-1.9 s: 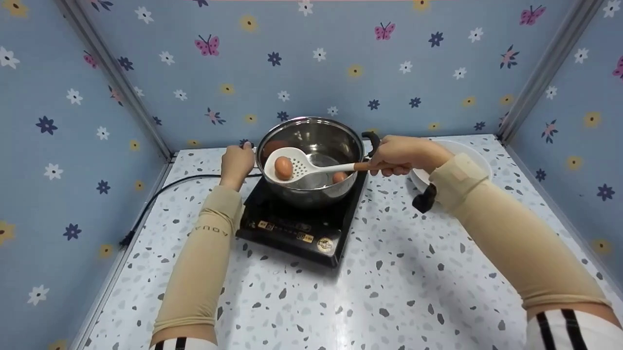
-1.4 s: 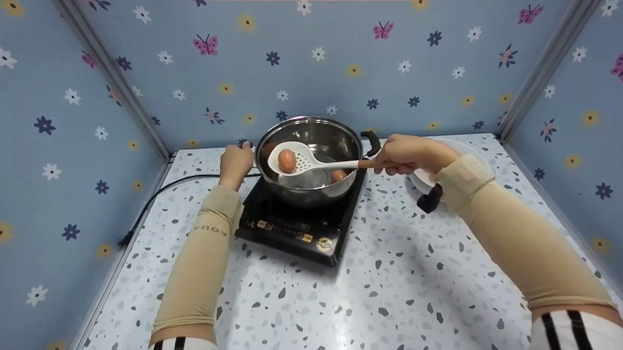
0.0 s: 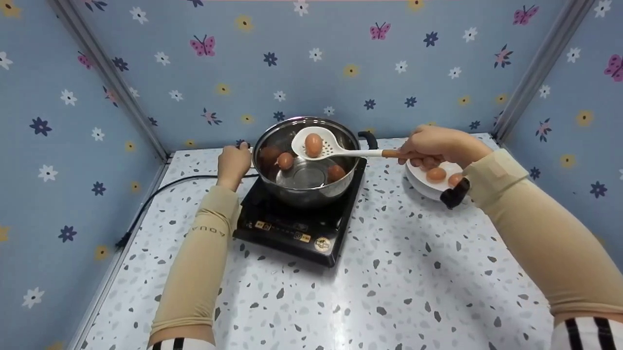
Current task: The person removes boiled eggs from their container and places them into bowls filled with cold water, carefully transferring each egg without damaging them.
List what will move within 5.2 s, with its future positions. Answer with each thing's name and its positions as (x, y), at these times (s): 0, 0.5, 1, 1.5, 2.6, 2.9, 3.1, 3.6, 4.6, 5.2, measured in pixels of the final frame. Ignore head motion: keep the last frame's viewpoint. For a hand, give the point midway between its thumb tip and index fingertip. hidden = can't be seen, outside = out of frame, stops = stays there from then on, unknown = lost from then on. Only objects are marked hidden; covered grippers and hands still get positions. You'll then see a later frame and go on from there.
white slotted spoon with wooden handle: (341, 153) (350, 148) (361, 145) (375, 137) (415, 129) (424, 133) (427, 136) (436, 143) (455, 164) (462, 170)
brown egg: (313, 145) (324, 141) (335, 135) (349, 126) (393, 117) (403, 120) (408, 122) (419, 131) (426, 151) (429, 160)
right hand: (391, 154) (401, 153) (413, 149) (427, 144) (465, 141) (472, 145) (476, 150) (486, 160) (500, 181) (507, 186)

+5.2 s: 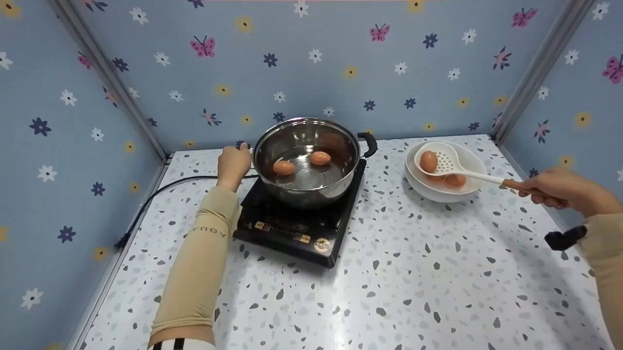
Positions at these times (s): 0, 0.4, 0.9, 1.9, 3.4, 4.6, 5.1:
white slotted spoon with wooden handle: (461, 171) (458, 172) (457, 167) (451, 139) (393, 115) (349, 137) (342, 147)
brown egg: (428, 161) (421, 166) stops
right hand: (506, 187) (505, 188) (513, 184) (495, 165) (441, 135) (397, 143) (382, 149)

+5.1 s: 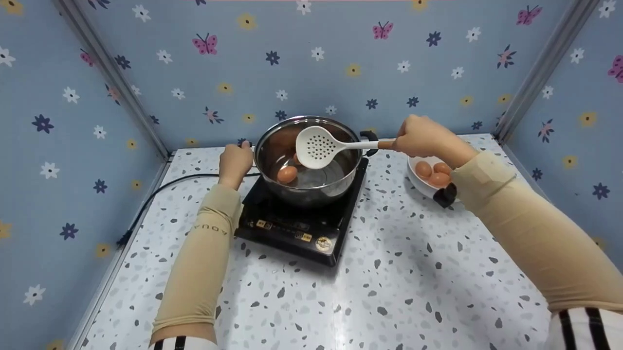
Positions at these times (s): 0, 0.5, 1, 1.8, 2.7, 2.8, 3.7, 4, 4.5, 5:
white slotted spoon with wooden handle: (344, 146) (340, 150) (334, 156) (321, 168) (319, 174) (318, 174) (322, 166) (326, 163) (333, 158) (340, 154)
brown egg: (287, 175) (287, 175) (287, 175) (283, 182) (281, 180) (280, 180) (287, 162) (292, 158) (298, 152) (306, 146)
right hand: (384, 147) (375, 150) (369, 152) (356, 160) (365, 164) (366, 164) (374, 162) (378, 160) (383, 158) (391, 154)

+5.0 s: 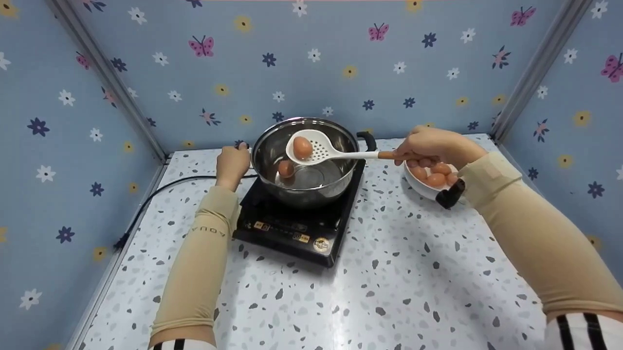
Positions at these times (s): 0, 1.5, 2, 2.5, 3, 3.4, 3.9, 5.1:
white slotted spoon with wooden handle: (337, 155) (363, 136) (374, 132) (387, 130) (403, 132) (415, 132) (428, 137) (454, 158)
brown egg: (303, 148) (329, 125) (341, 120) (355, 117) (370, 118) (384, 118) (397, 121) (423, 144)
right hand: (387, 154) (413, 143) (425, 141) (436, 141) (450, 144) (463, 148) (473, 153) (500, 175)

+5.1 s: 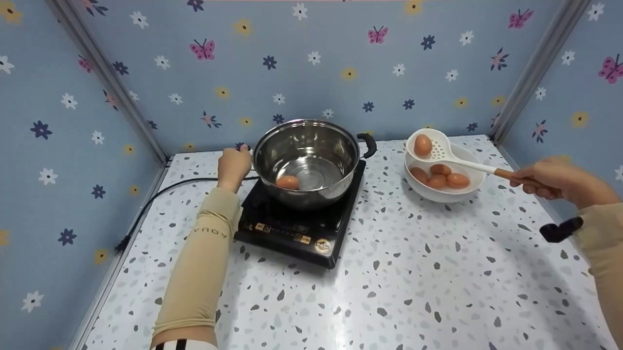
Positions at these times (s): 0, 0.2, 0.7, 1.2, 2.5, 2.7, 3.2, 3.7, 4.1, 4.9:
white slotted spoon with wooden handle: (454, 159) (457, 163) (463, 167) (469, 164) (446, 131) (434, 127) (409, 117) (390, 118) (375, 124) (358, 141)
brown egg: (422, 146) (425, 150) (427, 157) (425, 167) (431, 168) stops
right hand: (499, 176) (503, 178) (510, 184) (518, 184) (492, 158) (481, 150) (459, 142) (441, 138) (427, 136) (407, 138)

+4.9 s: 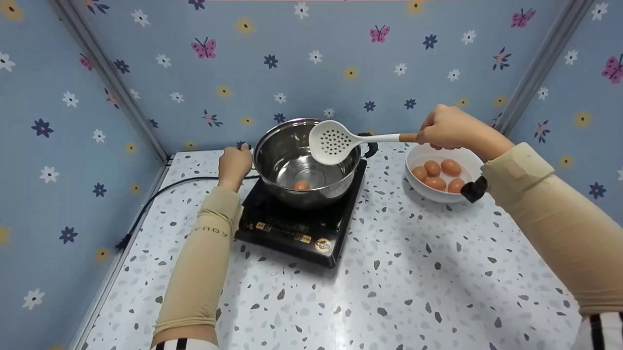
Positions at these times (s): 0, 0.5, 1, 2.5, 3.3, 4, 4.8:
white slotted spoon with wooden handle: (359, 140) (352, 148) (345, 157) (321, 177) (317, 171) (327, 159) (348, 145)
brown egg: (301, 186) (301, 186) (301, 186) (282, 185) (280, 169) (293, 151) (313, 134)
right hand: (408, 138) (395, 142) (384, 147) (369, 161) (367, 164) (378, 157) (400, 149)

